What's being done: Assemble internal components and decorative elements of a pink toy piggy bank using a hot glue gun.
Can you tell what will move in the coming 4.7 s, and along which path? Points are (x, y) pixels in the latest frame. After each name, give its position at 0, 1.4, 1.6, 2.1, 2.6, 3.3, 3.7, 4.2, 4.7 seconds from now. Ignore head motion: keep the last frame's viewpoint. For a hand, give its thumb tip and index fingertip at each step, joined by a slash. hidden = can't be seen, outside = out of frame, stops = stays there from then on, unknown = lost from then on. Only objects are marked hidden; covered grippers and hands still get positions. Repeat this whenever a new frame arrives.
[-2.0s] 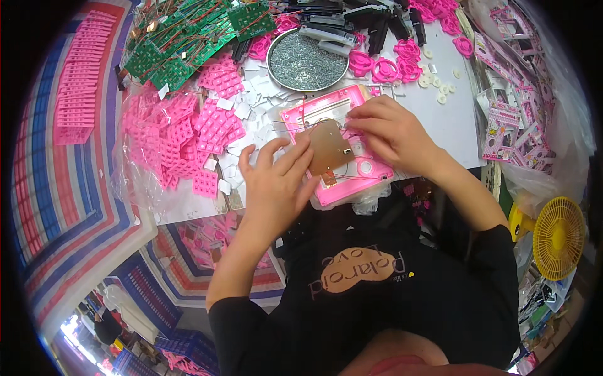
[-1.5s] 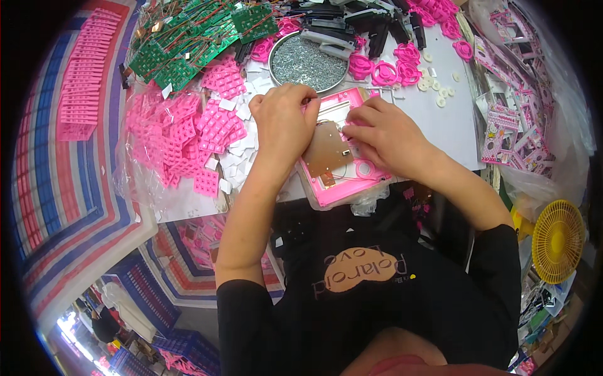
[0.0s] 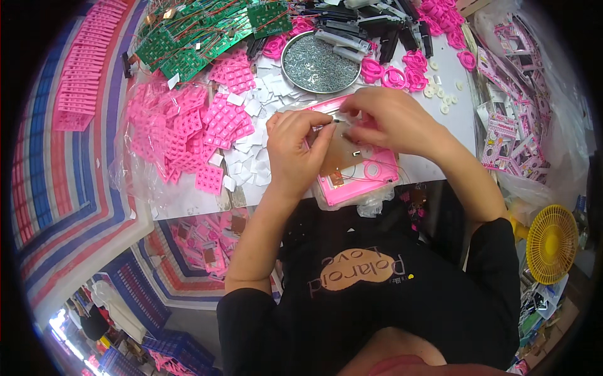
black and grey motor mechanism: (341, 44) (341, 44) (343, 44) (452, 77) (460, 110) (366, 127) (351, 134) (347, 117) (344, 159)
left hand: (331, 128)/(326, 121) (332, 146)/(330, 139) (324, 137)/(322, 133) (317, 137)/(315, 133) (320, 135)/(316, 133) (328, 136)/(328, 128) (331, 147)/(330, 139) (324, 141)/(321, 132) (318, 138)/(316, 133)
right hand: (354, 129)/(352, 118) (348, 150)/(334, 125) (357, 67)/(353, 42) (459, 108)/(462, 91) (465, 127)/(469, 116) (386, 117)/(366, 110) (355, 110)/(355, 106) (370, 139)/(362, 102) (352, 165)/(340, 132)

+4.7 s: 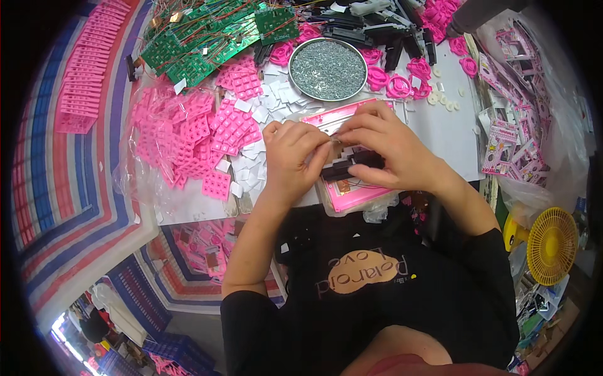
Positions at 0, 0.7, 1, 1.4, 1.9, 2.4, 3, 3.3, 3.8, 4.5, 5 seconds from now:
black and grey motor mechanism: (351, 165) (348, 162) (347, 159) (342, 161) (337, 169) (334, 175) (344, 161) (344, 161) (355, 158) (346, 163) (344, 162)
grey electric screwdriver: (479, 13) (479, 13) (479, 13) (479, 13) (479, 13) (451, 9) (427, 8) (419, 9) (497, 110) (468, 135) (459, 154)
left hand: (324, 144)/(323, 140) (331, 155)/(338, 145) (324, 148)/(320, 144) (323, 153)/(325, 145) (329, 152)/(323, 150) (327, 159)/(324, 158) (322, 79)/(314, 75) (332, 65)/(322, 64) (347, 140)/(347, 135) (341, 180)/(326, 149) (341, 176)/(332, 150)
right hand: (359, 172)/(347, 140) (362, 170)/(341, 142) (359, 170)/(342, 138) (360, 172)/(341, 145) (359, 172)/(346, 157) (358, 176)/(353, 164) (464, 46)/(465, 22) outside (450, 110)/(426, 75) (365, 158)/(367, 118) (341, 163)/(345, 143)

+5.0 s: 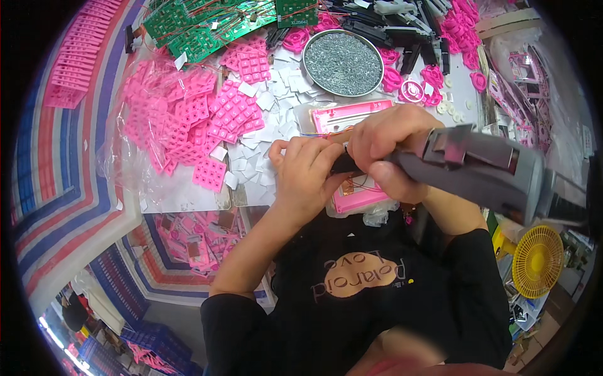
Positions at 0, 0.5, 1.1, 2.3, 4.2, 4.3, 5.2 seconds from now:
pink toy panel with brown circuit board: (358, 158) (358, 158) (358, 158) (358, 158) (358, 158) (358, 158) (221, 262)
black and grey motor mechanism: (347, 162) (357, 153) (353, 116) (345, 116) (355, 116) (355, 116) (199, 248)
grey electric screwdriver: (476, 171) (499, 36) hidden (445, 28) (499, 73) (495, 71) (488, 14)
left hand: (345, 176)/(340, 148) (343, 174)/(337, 147) (343, 154)/(336, 120) (351, 66)/(349, 59) (358, 128)/(355, 112) (358, 128)/(355, 113) (206, 268)/(193, 234)
right hand: (361, 166)/(370, 145) (372, 178)/(357, 111) (367, 105)/(372, 90) (479, 7)/outside (401, 75)/(410, 64) (396, 73)/(405, 64) (440, 80)/(439, 80)

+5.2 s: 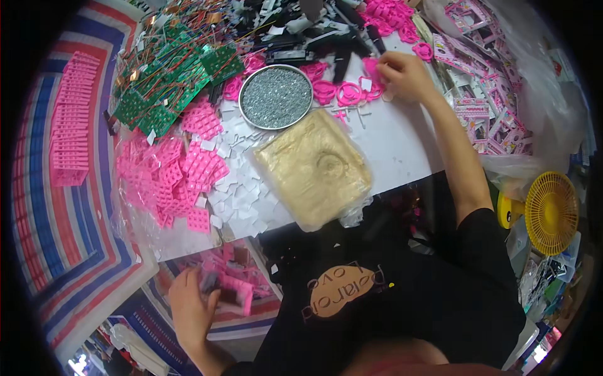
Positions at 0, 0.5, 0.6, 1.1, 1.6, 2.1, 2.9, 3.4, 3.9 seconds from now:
pink ring-shaped knob: (375, 71) (339, 172) (330, 165) (325, 169) (324, 171) (319, 178) (323, 164) stops
pink toy panel with keypad holes: hidden hidden hidden (65, 186) (65, 168) (60, 195) (283, 176) (310, 106) (269, 158)
Hello Kitty printed card: hidden hidden hidden hidden hidden hidden (474, 32) (337, 125) (346, 110)
left hand: (215, 296)/(198, 270) (334, 205)/(332, 175) (335, 206)/(326, 176) (325, 227)/(324, 180) (82, 158)/(75, 172) (60, 199)/(62, 201) (242, 189)/(232, 161) (383, 202)/(326, 139) (286, 191)/(261, 143)
right hand: (378, 68)/(380, 67) (346, 167)/(341, 161) (340, 165)/(336, 160) (334, 165)/(324, 153) (334, 159)/(328, 151) (331, 164)/(327, 160) (477, 40)/(475, 32) (343, 179)/(343, 129) (389, 121)/(370, 99)

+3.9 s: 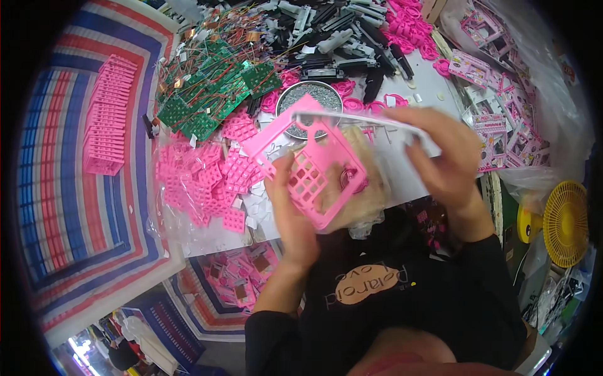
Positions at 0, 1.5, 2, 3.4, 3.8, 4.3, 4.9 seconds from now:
pink toy panel with keypad holes: (306, 162) (341, 181) (340, 186) (295, 167) (297, 170) (304, 147) (345, 176)
Hello Kitty printed card: (372, 124) (331, 195) (330, 200) (288, 185) (288, 188) (303, 161) hidden
left hand: (319, 193)/(298, 152) (328, 199)/(274, 158) (331, 196)/(278, 161) (224, 175)/(242, 151) (228, 178)/(245, 154) (248, 175)/(274, 156) (305, 187)/(320, 176)
right hand: (409, 134)/(392, 114) (360, 162)/(348, 157) (354, 167)/(338, 160) (354, 222)/(332, 183) (349, 219)/(336, 174) (359, 193)/(352, 157) (373, 177)/(361, 155)

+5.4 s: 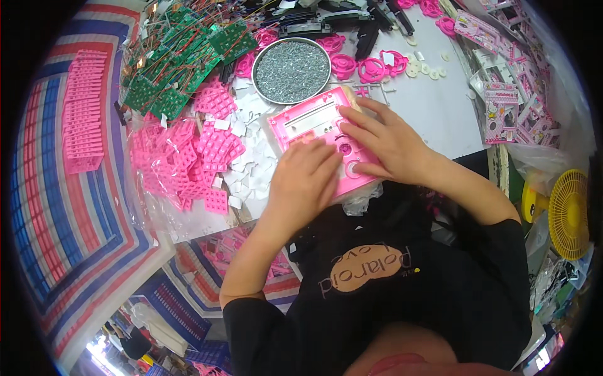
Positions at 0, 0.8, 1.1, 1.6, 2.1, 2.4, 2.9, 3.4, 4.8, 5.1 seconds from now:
grey electric screwdriver: outside outside outside hidden hidden hidden hidden hidden (403, 133) (379, 79)
small white plastic wheel: hidden hidden (390, 133) (383, 140) (348, 149) (348, 149) (349, 148) (350, 148) hidden hidden
left hand: (327, 174)/(337, 153) (335, 175)/(340, 154) (357, 130)/(360, 139) (334, 171)/(333, 154) (335, 174)/(333, 158) (335, 175)/(333, 158) (308, 111)/(301, 102) (300, 61)/(287, 68) (345, 167)/(344, 159) (338, 166)/(340, 156)
right hand: (361, 161)/(349, 124) (400, 77)/(403, 72) (383, 128)/(383, 115) (352, 140)/(352, 130) (349, 145)/(351, 137) (348, 142)/(348, 133) (350, 137)/(353, 121) outside (332, 154)/(341, 132) (341, 133)/(337, 109)

